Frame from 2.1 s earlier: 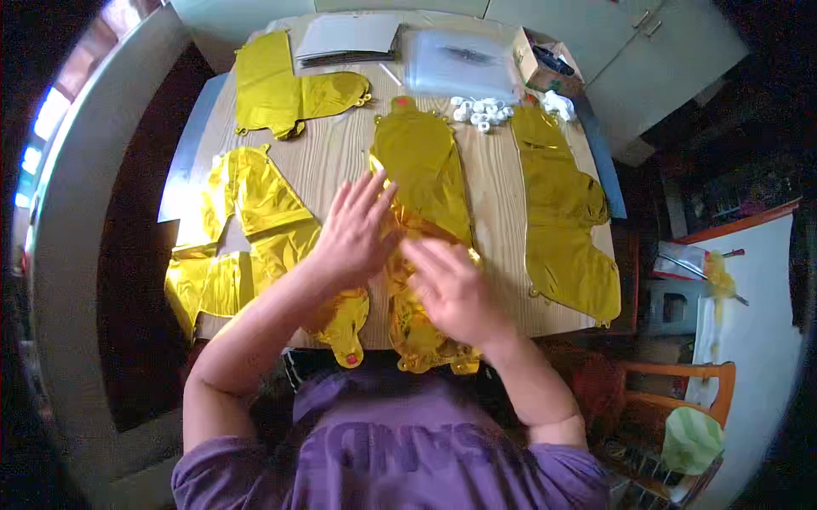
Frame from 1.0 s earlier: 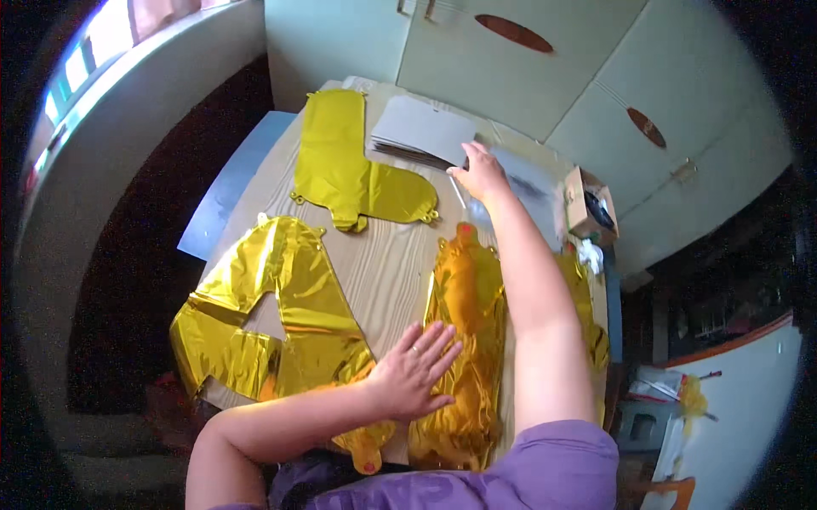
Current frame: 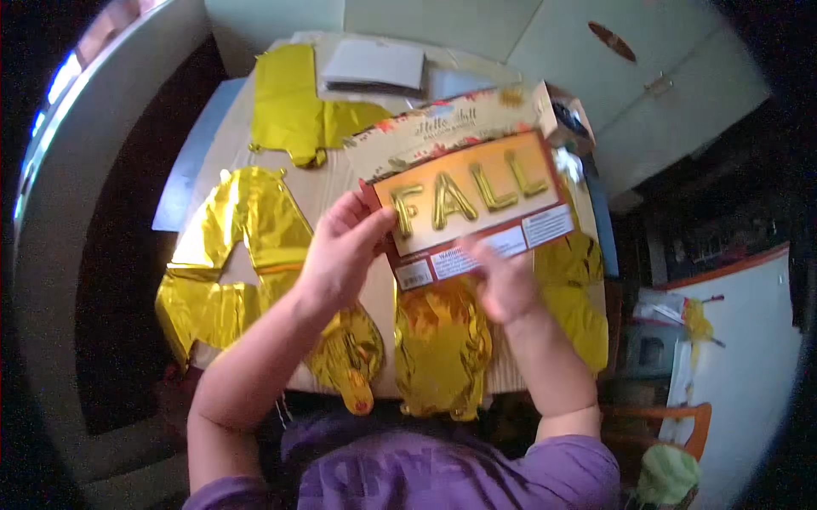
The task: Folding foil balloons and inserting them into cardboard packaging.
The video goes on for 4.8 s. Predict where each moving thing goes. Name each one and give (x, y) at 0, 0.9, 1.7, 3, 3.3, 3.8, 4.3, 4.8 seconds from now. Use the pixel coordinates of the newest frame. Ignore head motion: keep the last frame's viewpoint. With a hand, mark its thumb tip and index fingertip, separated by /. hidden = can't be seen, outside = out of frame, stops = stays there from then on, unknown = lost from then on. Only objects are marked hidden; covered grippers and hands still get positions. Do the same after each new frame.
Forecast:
folded bundle of gold foil balloons: (440, 312) (436, 325) (447, 350) (451, 354) (449, 358) (450, 361) (445, 295) (449, 313)
cardboard card printed FALL: (462, 189) (453, 285) (455, 288) (459, 289) (455, 290) (453, 290) (450, 249) (456, 273)
left hand: (388, 207)/(395, 196) (405, 314)/(419, 298) (409, 370)/(427, 343) (405, 369)/(422, 345) (405, 365)/(417, 349) (403, 362)/(414, 351) (417, 332)/(425, 278) (409, 377)/(431, 344)
right hand: (470, 234)/(466, 204) (474, 387)/(467, 372) (509, 384)/(500, 372) (521, 356)/(521, 328) (502, 352)/(492, 334) (502, 354)/(495, 343) (485, 326)/(507, 291) (463, 370)/(461, 344)

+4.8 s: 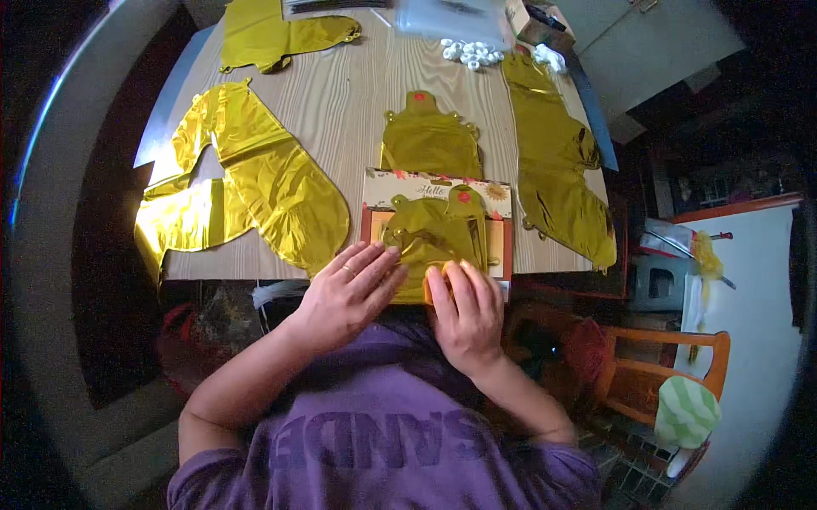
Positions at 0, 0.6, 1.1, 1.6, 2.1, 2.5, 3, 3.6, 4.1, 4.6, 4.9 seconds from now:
folded bundle of gold foil balloons: (431, 229) (467, 187) (455, 200) (457, 190) (466, 184) (452, 203) (432, 166) (427, 163) (426, 150) (421, 156) (421, 161)
cardboard card printed FALL: (437, 195) (408, 215) (388, 216) (377, 204) (385, 192) (382, 163) (362, 213) stops
left hand: (380, 299)/(404, 268) (415, 296)/(445, 245) (398, 298)/(433, 263) (401, 284)/(436, 250) (368, 225)/(403, 194) (353, 249)/(391, 220) (398, 205)/(409, 161) (389, 161)/(375, 116) (394, 171)/(352, 119) (372, 154)/(380, 159) (393, 169)/(402, 179)
right hand: (436, 298)/(436, 270) (501, 260)/(491, 238) (486, 262)/(474, 239) (510, 242)/(488, 217) (520, 221)/(517, 184) (487, 255)/(478, 238) (484, 213)/(485, 197) (474, 222)/(476, 194) (473, 211)/(477, 183) (475, 211)/(474, 182) (472, 217)/(462, 195)

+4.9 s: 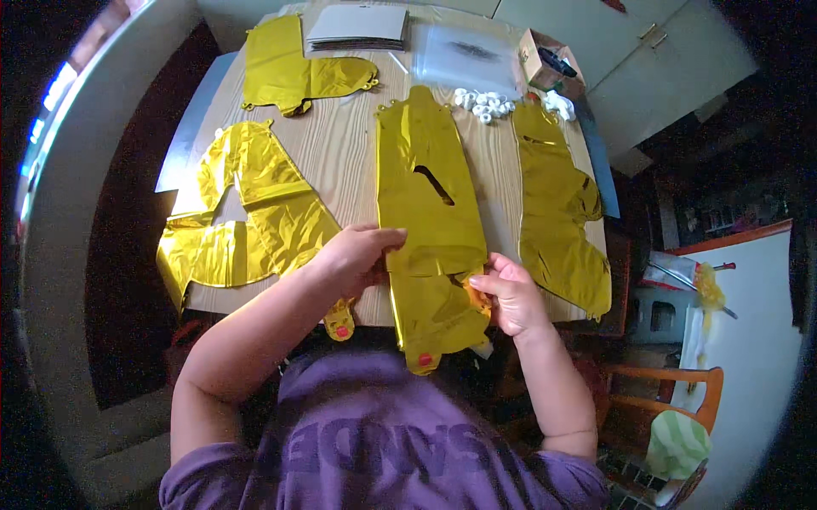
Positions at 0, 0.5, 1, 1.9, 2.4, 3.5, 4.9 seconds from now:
folded bundle of gold foil balloons: (430, 223) (434, 224) (424, 227) (421, 204) (422, 190) (425, 199) (439, 228)
left hand: (404, 230)/(412, 237) (410, 234)/(417, 240) (403, 263)/(409, 262) (402, 274)/(409, 270) (404, 268)/(412, 260) (412, 271)/(421, 263) (426, 281)/(439, 270)
right hand: (473, 278)/(466, 255) (478, 234)/(468, 234) (479, 192)/(469, 199) (414, 102)/(415, 106) (414, 79)/(417, 83) (410, 84)/(417, 87) (500, 253)/(482, 262)

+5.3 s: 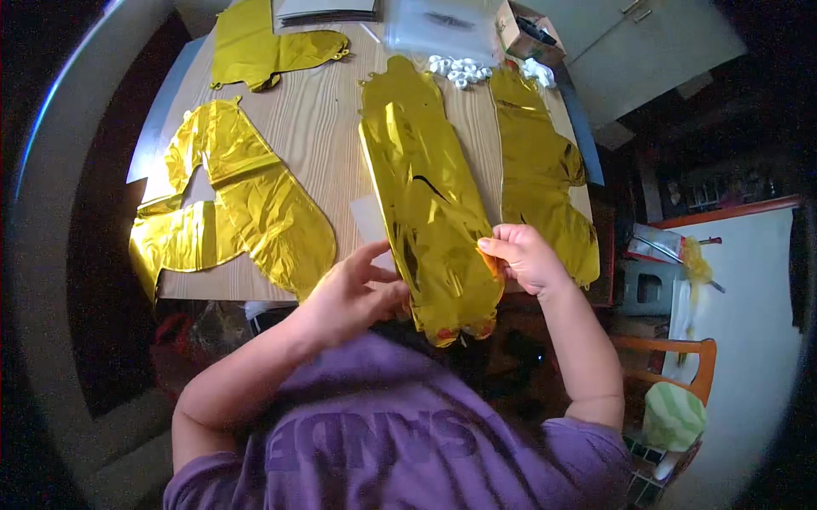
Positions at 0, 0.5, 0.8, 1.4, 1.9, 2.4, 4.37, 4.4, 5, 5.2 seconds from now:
folded bundle of gold foil balloons: (428, 200) (427, 207) (423, 209) (421, 210) (417, 214) (430, 229) (455, 240) (456, 242) (499, 148) (452, 193)
left hand: (402, 285)/(398, 257) (395, 291)/(379, 235) (401, 261)/(403, 223) (402, 293)/(398, 247) (412, 300)/(408, 272) (402, 315)/(400, 284) (395, 301)/(405, 265) (395, 303)/(406, 268) (371, 254)/(372, 214) (352, 255)/(351, 219)
right hand: (478, 240)/(484, 250) (485, 245)/(488, 254) (476, 252)/(479, 263) (489, 243)/(494, 241) (476, 266)/(472, 241) (475, 295)/(479, 265) (479, 320)/(471, 316) (477, 323)/(467, 318) (498, 269)/(497, 269) (422, 294)/(433, 291)

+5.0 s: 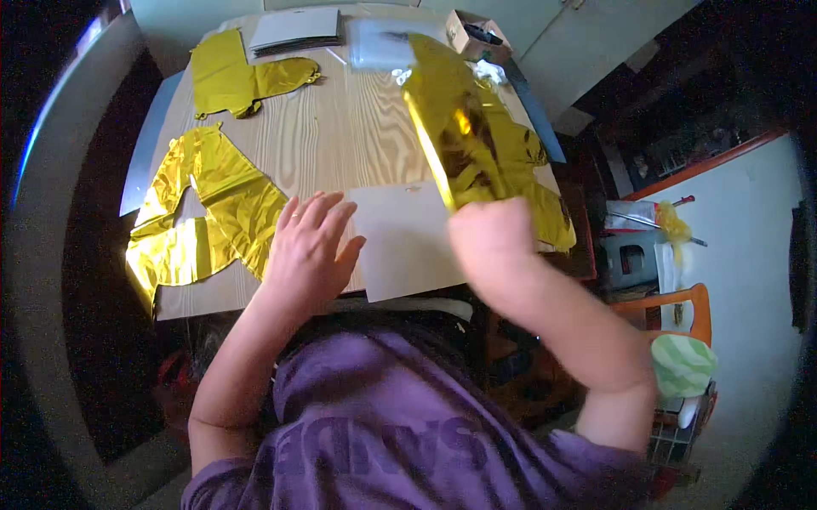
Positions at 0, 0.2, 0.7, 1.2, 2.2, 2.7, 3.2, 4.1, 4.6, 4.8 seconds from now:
folded bundle of gold foil balloons: (453, 134) (418, 182) (419, 200) (413, 198) (412, 193) (413, 197) (413, 196) (416, 197) stops
cardboard card printed FALL: (408, 240) (408, 240) (408, 240) (408, 240) (408, 240) (408, 240) (408, 240) (408, 240) (477, 251) (477, 235)
left hand: (355, 241)/(351, 204) (338, 246)/(333, 212) (376, 243)/(375, 202) (383, 246)/(386, 205) (382, 241)/(384, 195) (359, 176)/(356, 141) (394, 235)/(381, 180) (414, 257)/(423, 206) unknown
right hand: (472, 239)/(471, 242) (407, 278)/(417, 274) (466, 212)/(460, 189) (453, 218)/(438, 189) (407, 276)/(396, 241) (408, 280)/(385, 256) (443, 213)/(437, 179) (468, 284)/(454, 250) (494, 269)/(480, 281) (484, 270)/(476, 285)

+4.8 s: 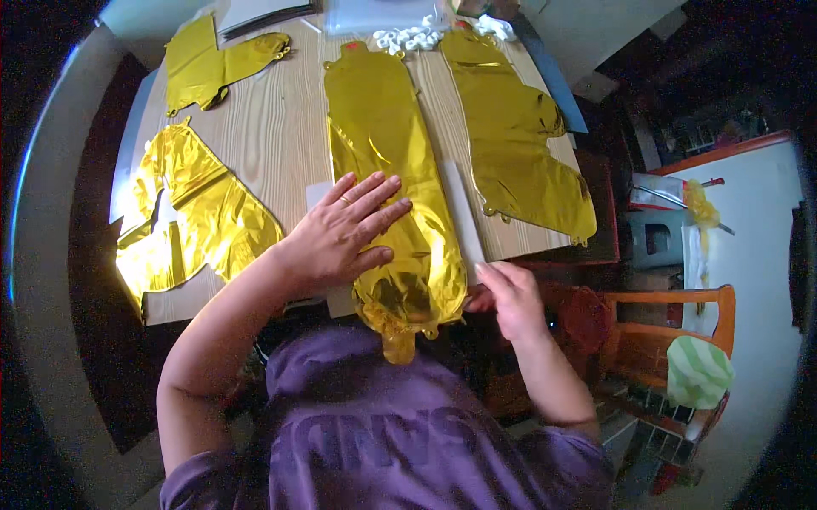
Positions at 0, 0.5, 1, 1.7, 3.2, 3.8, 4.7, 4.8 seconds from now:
folded bundle of gold foil balloons: (393, 185) (387, 188) (379, 259) (403, 292) (402, 290) (400, 297) (372, 235) (373, 235)
cardboard card printed FALL: (462, 229) (585, 144) (370, 192) (379, 227) (376, 232) (371, 235) (364, 210) (364, 209)
left hand: (388, 253)/(407, 198) (384, 241)/(402, 192) (299, 259)/(319, 214) (349, 298)/(363, 259) (360, 303)/(361, 285) (362, 313)/(360, 297) (341, 315)/(353, 274) (336, 312)/(348, 273)
right hand: (480, 264)/(471, 280) (651, 243)/(649, 238) (402, 313)/(384, 274) (462, 309)/(452, 301) (455, 274)/(448, 260) (445, 280)/(451, 268) (406, 283)/(398, 261) (404, 282)/(399, 259)

